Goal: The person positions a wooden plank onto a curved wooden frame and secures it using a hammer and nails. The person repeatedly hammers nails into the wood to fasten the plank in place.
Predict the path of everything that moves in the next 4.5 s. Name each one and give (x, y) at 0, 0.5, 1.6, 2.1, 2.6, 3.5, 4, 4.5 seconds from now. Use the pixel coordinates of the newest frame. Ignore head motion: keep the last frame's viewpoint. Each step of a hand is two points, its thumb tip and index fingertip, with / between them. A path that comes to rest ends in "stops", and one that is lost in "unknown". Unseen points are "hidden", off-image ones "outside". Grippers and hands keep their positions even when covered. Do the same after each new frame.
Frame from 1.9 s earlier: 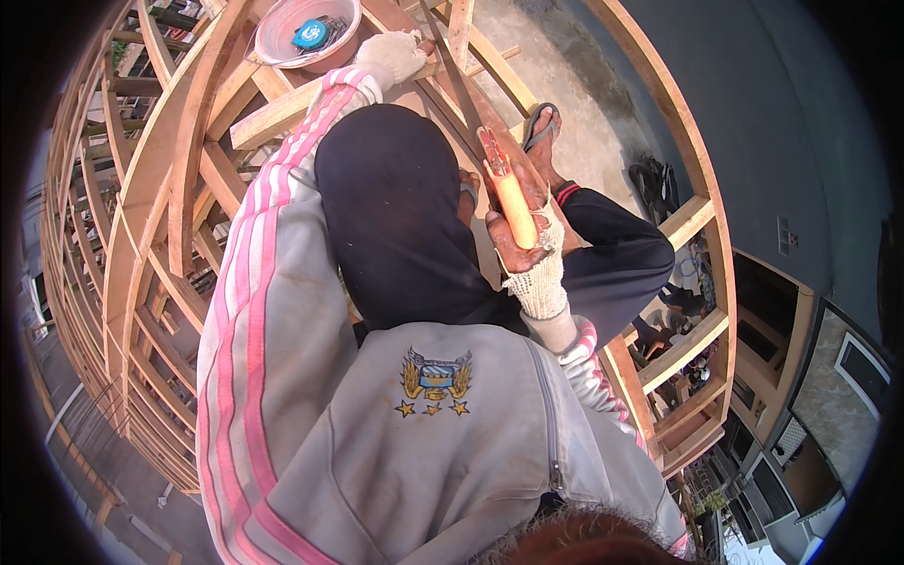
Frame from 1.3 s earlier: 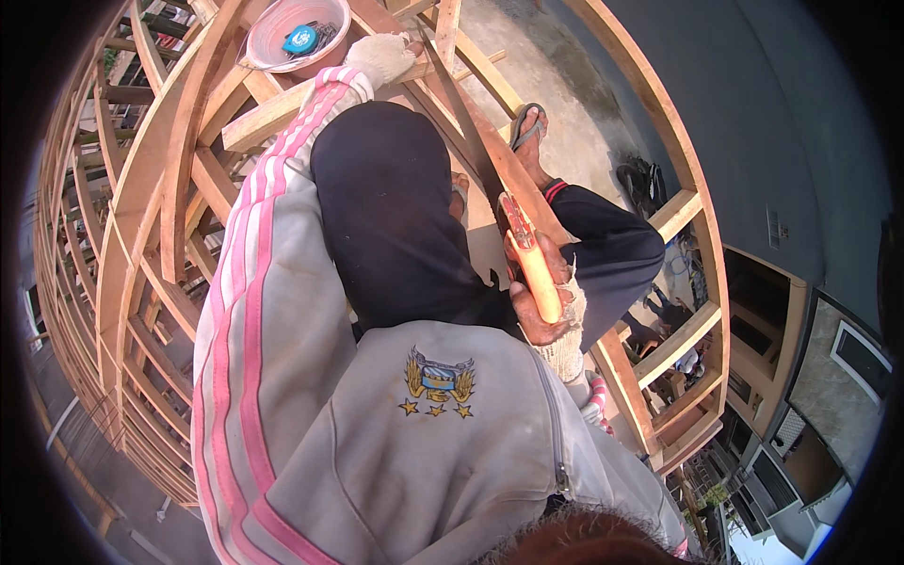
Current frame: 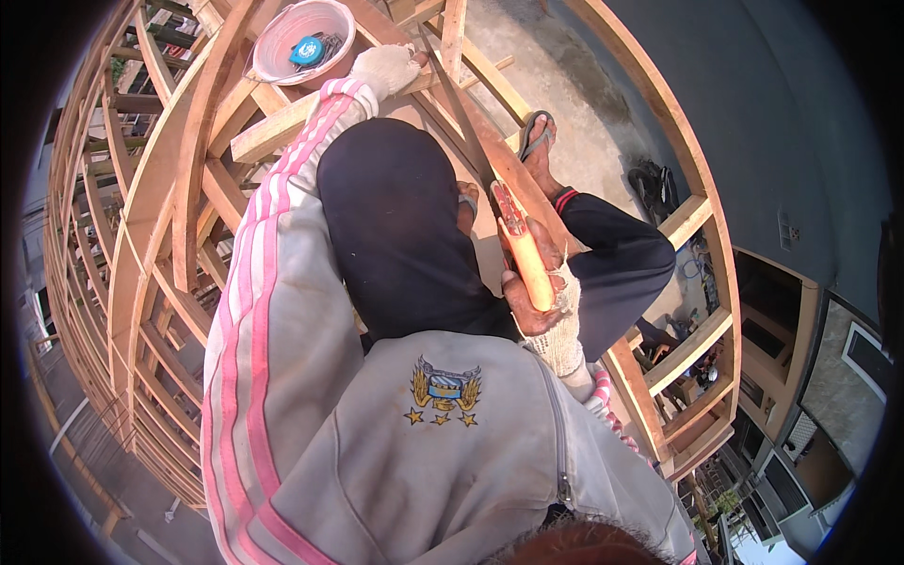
hand saw with orange handle: (493, 181) (502, 184) (458, 104) (462, 117) (471, 138) (467, 107) (482, 108) (507, 189)
left hand: (421, 55)/(405, 57) (423, 56)/(411, 59) (425, 56)/(413, 57) (424, 55)/(410, 56) (423, 54)/(410, 53) (423, 60)/(406, 58) (409, 93)/(398, 68) (413, 90)/(398, 67)
right hand: (508, 262)/(513, 218) (515, 261)/(527, 211) (477, 186)/(480, 151) (489, 204)/(486, 169) (489, 224)/(501, 176) (485, 183)/(486, 139) (498, 185)/(498, 140) (525, 274)/(526, 228)

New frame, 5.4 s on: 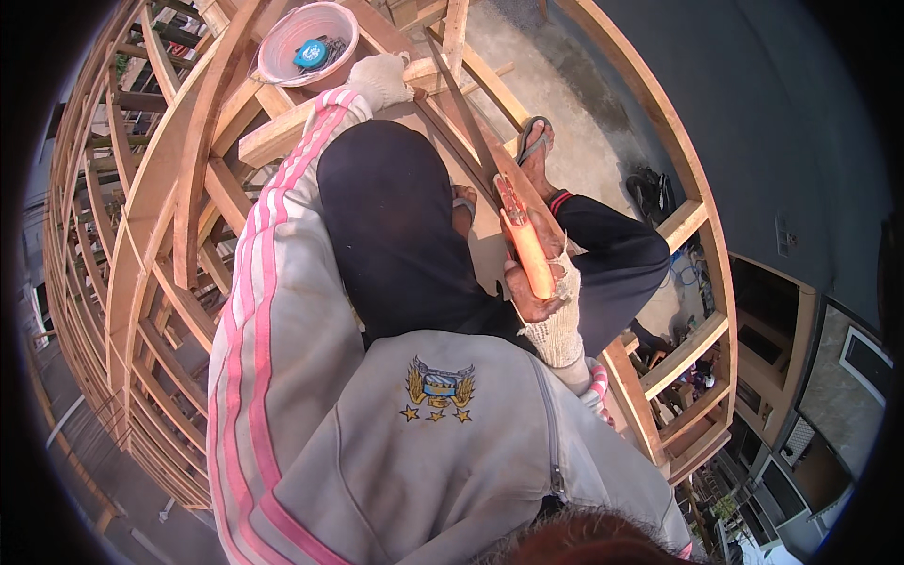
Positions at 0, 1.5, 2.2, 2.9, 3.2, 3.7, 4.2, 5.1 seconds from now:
hand saw with orange handle: (494, 172) (507, 190) (463, 91) (496, 171) (464, 83) (467, 86) (468, 82) (472, 105)
right hand: (509, 250)/(518, 199) (514, 263)/(520, 210) (484, 169)/(491, 131) (509, 251)/(524, 199) (485, 173)/(490, 138) (490, 169)/(498, 136) (488, 165)/(495, 121) (498, 196)/(497, 149)

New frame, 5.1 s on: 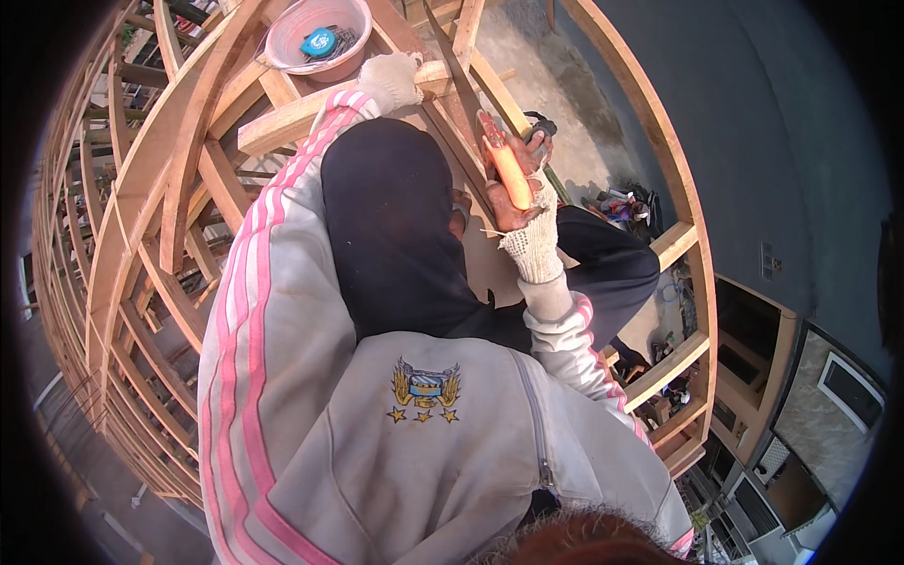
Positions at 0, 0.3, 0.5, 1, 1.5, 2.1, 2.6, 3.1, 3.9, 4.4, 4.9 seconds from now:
hand saw with orange handle: (479, 114) (507, 198) (477, 114) (484, 117) (483, 114) (473, 93) (476, 88) (469, 97) (480, 116) (487, 131) (479, 121)
short wooden plank: (321, 105) (310, 106) (315, 106) (315, 105) (316, 108) (315, 108) (316, 106) (310, 107) (414, 73) (403, 73) (324, 110)
left hand: (417, 93)/(408, 71) (419, 94)/(400, 69) (426, 94)/(404, 69) (428, 95)/(405, 67) (425, 92)/(405, 65) (426, 94)/(406, 66) (419, 97)/(402, 69) (417, 95)/(397, 67) (414, 90)/(402, 64) (438, 86)/(426, 59) (431, 100)/(415, 71)
right hand: (497, 207)/(501, 161) (512, 276)/(526, 228) (498, 201)/(514, 153) (502, 202)/(509, 166) (504, 204)/(512, 162) (488, 190)/(486, 155) (482, 163)/(489, 151) (483, 176)/(482, 152) (477, 187)/(488, 154) (463, 196)/(479, 173) (480, 193)/(495, 158)

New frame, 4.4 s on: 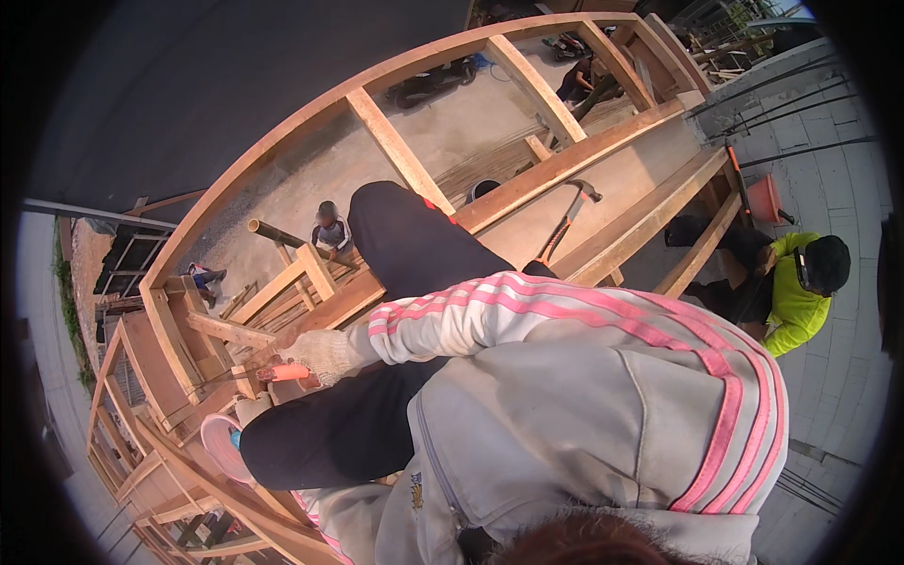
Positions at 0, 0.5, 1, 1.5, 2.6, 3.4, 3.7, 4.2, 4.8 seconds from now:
hand saw with orange handle: (256, 373) (256, 369) (251, 368) (238, 370) (240, 375) (265, 353) (288, 346) (289, 348) (306, 342)
short wooden plank: (249, 390) (277, 448) (276, 447) (277, 447) (282, 446) (281, 447) (279, 453) (278, 461) (268, 448)
left hand: (255, 363)/(238, 370) (263, 374)/(245, 383) (261, 372)/(244, 382) (261, 369)/(245, 381) (267, 376)/(253, 383) (259, 373)/(245, 381) (263, 376)/(249, 385) (262, 382)/(246, 393) (263, 376)/(248, 394)
right hand: (306, 386)/(290, 372) (303, 373)/(280, 356) (306, 367)/(273, 352) (286, 370)/(261, 355) (289, 370)/(263, 359) (323, 341)/(286, 334) (348, 340)/(307, 331) (355, 344)/(321, 333) (357, 339)/(331, 322)

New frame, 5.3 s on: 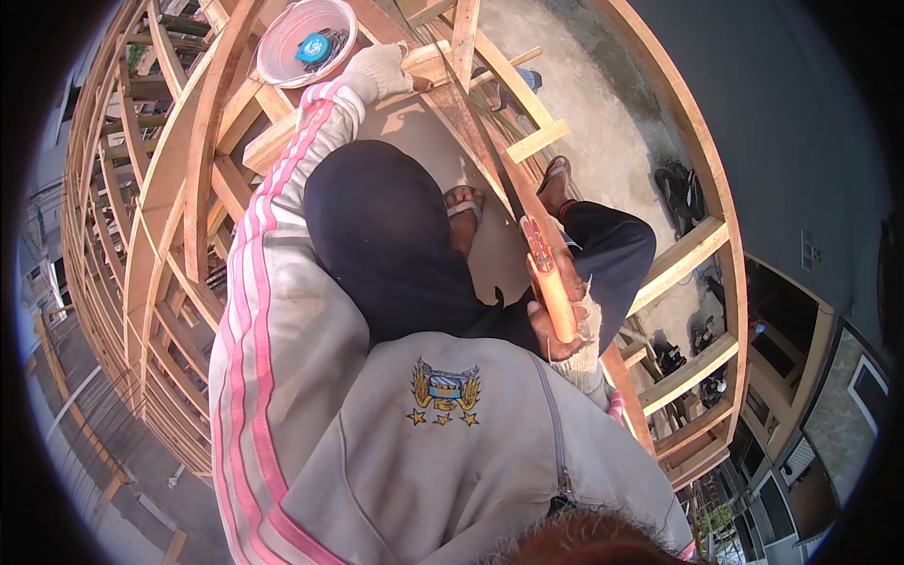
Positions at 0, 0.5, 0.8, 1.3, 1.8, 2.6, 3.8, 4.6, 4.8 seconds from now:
hand saw with orange handle: (517, 212) (524, 216) (470, 96) (467, 96) (468, 91) (501, 172) (469, 94) (472, 90) (480, 95)
short wooden plank: (301, 116) (304, 121) (306, 115) (299, 119) (302, 115) (304, 119) (321, 122) (335, 116) (347, 112)
left hand: (425, 87)/(398, 62) (430, 89)/(402, 63) (432, 84)/(404, 58) (426, 84)/(397, 57) (430, 84)/(399, 55) (426, 85)/(398, 62) (429, 90)/(408, 65) (427, 90)/(413, 72) (428, 93)/(415, 75)
right hand: (526, 302)/(546, 245) (535, 300)/(552, 241) (493, 176)/(501, 133) (483, 184)/(489, 154) (488, 183)/(495, 158) (521, 256)/(531, 208) (495, 183)/(494, 138) (501, 160)/(500, 107) (503, 173)/(511, 123)

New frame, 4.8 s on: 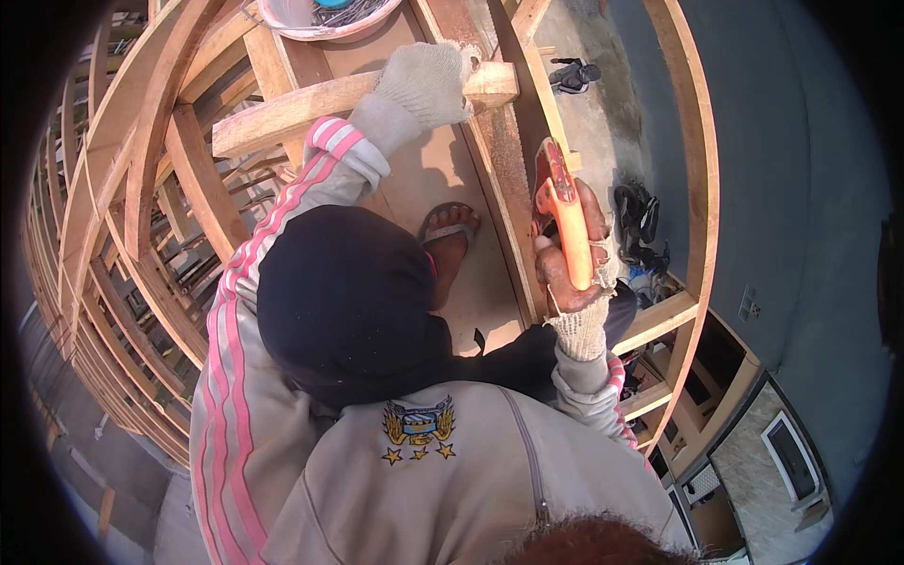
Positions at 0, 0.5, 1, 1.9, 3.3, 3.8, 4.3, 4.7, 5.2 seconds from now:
hand saw with orange handle: (542, 141) (542, 161) (532, 140) (530, 145) (542, 267) (554, 294) (525, 281) (527, 259) (549, 264)
short wooden plank: (353, 93) (361, 105) (356, 117) (327, 92) (313, 93) (312, 78) (316, 77) (373, 81) (377, 77)
left hand: (466, 101)/(456, 71) (463, 106)/(466, 80) (466, 123)/(459, 90) (476, 103)/(456, 53) (470, 109)/(453, 62) (464, 88)/(430, 40) (452, 81)/(422, 35) stops
right hand: (540, 246)/(567, 190) (535, 264)/(552, 214) (541, 252)/(567, 194) (518, 232)/(548, 185) (525, 358)/(561, 316) (544, 383)/(567, 341) (511, 376)/(526, 329) (567, 328)/(542, 300) (548, 352)/(567, 314)

